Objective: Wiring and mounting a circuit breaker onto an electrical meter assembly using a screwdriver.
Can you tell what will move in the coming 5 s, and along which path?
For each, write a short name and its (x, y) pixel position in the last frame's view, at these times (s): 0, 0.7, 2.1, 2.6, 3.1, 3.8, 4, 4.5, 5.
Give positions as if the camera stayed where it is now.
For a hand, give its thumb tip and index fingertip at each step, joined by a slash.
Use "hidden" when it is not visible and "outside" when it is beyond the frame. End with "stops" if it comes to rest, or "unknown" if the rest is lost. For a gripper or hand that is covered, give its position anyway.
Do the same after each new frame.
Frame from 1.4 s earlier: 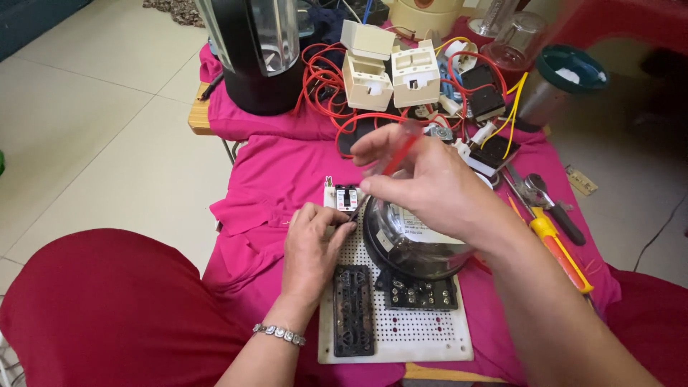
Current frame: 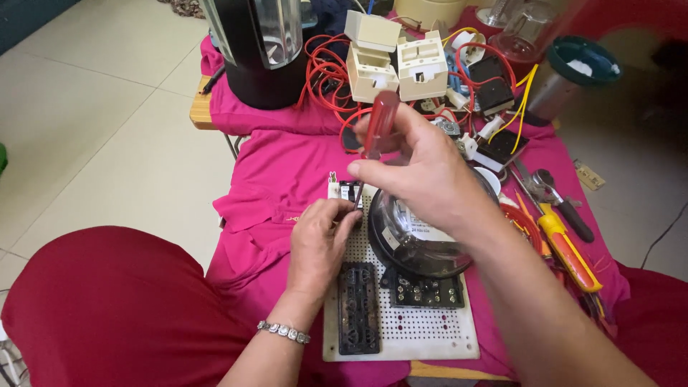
red-handled screwdriver: (372, 151) (364, 154) (362, 154) (366, 157) (372, 156) (359, 165) (359, 162) (371, 169) (375, 153)
left hand: (357, 216)/(350, 211) (357, 212)/(352, 202) (356, 210)/(354, 196) (365, 212)/(358, 195) (358, 211)/(360, 195) (358, 217)/(364, 200) stops
right hand: (356, 171)/(359, 135) (362, 175)/(347, 145) (347, 180)/(351, 164) (365, 176)/(361, 161) (360, 181)/(349, 156) (356, 188)/(356, 175) (351, 184)/(353, 163) (369, 192)/(342, 163) (364, 172)/(358, 118)

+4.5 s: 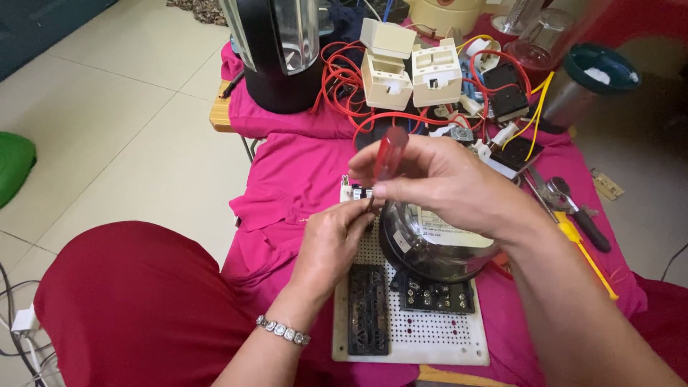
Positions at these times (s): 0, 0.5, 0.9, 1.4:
red-handled screwdriver: (383, 172) (386, 156) (386, 147) (366, 165)
left hand: (368, 221)/(376, 202) (367, 219)/(377, 200) (328, 203)/(336, 181) (363, 246)/(355, 186)
right hand: (381, 194)/(355, 165) (376, 175)/(371, 123) (378, 163)/(379, 137) (380, 178)/(365, 159)

